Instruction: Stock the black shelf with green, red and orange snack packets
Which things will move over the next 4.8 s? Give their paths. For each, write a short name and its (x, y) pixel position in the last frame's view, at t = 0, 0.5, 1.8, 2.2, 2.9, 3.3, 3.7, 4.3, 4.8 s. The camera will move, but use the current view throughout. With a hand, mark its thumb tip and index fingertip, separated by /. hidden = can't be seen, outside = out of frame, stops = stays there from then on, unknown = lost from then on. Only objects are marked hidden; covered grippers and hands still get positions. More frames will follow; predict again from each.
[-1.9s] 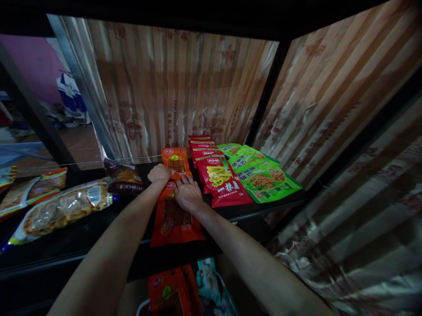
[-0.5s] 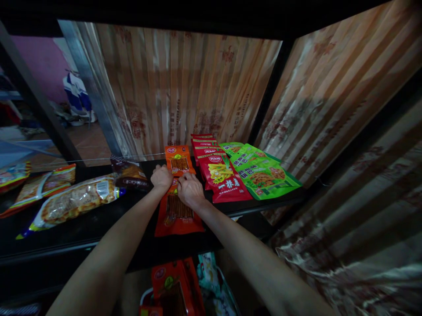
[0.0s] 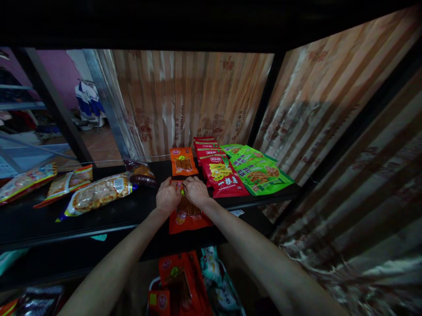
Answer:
orange snack packet: (188, 206) (188, 207) outside outside outside outside (184, 270) (183, 248) (192, 240)
left hand: (178, 187)/(177, 184) (173, 222)/(174, 225) (148, 310)/(151, 299) outside outside outside/(174, 303) (168, 262)/(171, 255) (165, 239)/(170, 237) (177, 249)/(179, 239)
right hand: (185, 186)/(183, 187) (189, 192)/(184, 188) (206, 309)/(206, 298) (213, 315)/(210, 305) (211, 301)/(210, 293) (205, 277)/(203, 267) (200, 250)/(195, 242) (198, 249)/(194, 242) (207, 242)/(203, 237)

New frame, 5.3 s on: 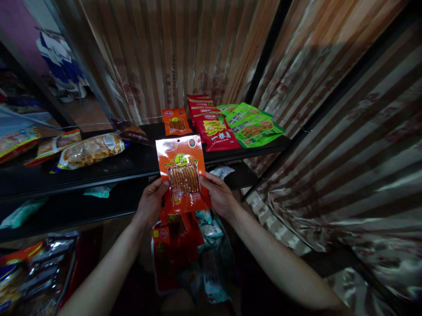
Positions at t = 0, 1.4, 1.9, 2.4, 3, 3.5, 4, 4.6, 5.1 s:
orange snack packet: (183, 175) (177, 166) (176, 166) (173, 169) (175, 169) (176, 168) (180, 164) (175, 172) (169, 177)
left hand: (172, 182)/(173, 177) (172, 191)/(173, 175) (173, 189)/(173, 171) (167, 180)/(168, 176) (167, 179)/(169, 174) (165, 177)/(170, 173) (161, 178)/(156, 166) (182, 195)/(175, 171) (163, 180)/(169, 178)
right hand: (197, 178)/(194, 175) (194, 195)/(188, 175) (192, 190)/(187, 174) (192, 192)/(186, 178) (193, 188)/(188, 177) (193, 186)/(189, 176) (196, 182)/(192, 171) (191, 203)/(180, 180) (182, 205)/(176, 184)

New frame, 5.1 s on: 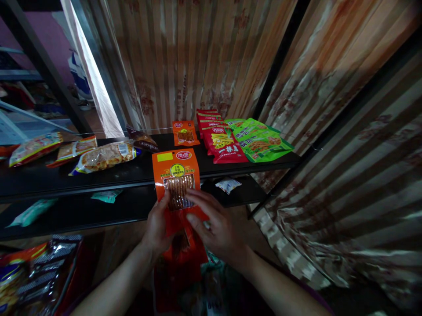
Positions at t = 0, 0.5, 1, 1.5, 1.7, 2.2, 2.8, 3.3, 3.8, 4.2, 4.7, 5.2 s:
orange snack packet: (178, 187) (194, 195) (190, 198) (191, 197) (192, 198) (198, 200) (190, 190) (176, 177) (179, 177) (177, 173) (202, 175) (199, 187)
left hand: (172, 190)/(177, 188) (184, 199)/(186, 196) (178, 191)/(183, 186) (180, 191)/(183, 186) (182, 192)/(184, 187) (186, 197)/(188, 193) (181, 195)/(181, 188) (168, 184)/(169, 175) (175, 192)/(174, 177) (177, 191)/(172, 175) (188, 205)/(195, 187) (183, 196)/(182, 192)
right hand: (191, 216)/(185, 195) (213, 184)/(209, 178) (208, 187)/(205, 182) (209, 185)/(206, 182) (210, 185)/(208, 181) (213, 183)/(212, 180) (210, 186)/(205, 181) (198, 199)/(194, 189) (200, 197)/(196, 186) (197, 202)/(196, 180) (203, 200)/(200, 180) (211, 189)/(205, 181)

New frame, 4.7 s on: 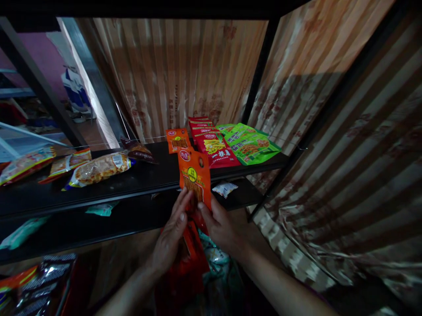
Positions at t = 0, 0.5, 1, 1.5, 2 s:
orange snack packet: (195, 182) (193, 194) (179, 197) (177, 157) (177, 138)
left hand: (182, 213)/(189, 194) (177, 204)/(178, 200) (173, 206)/(175, 202) (174, 161)/(174, 161) (170, 143)/(168, 139)
right hand: (197, 207)/(194, 187) (204, 195)/(199, 187) (196, 202)/(190, 196) (192, 172)/(192, 164) (186, 149)/(184, 145)

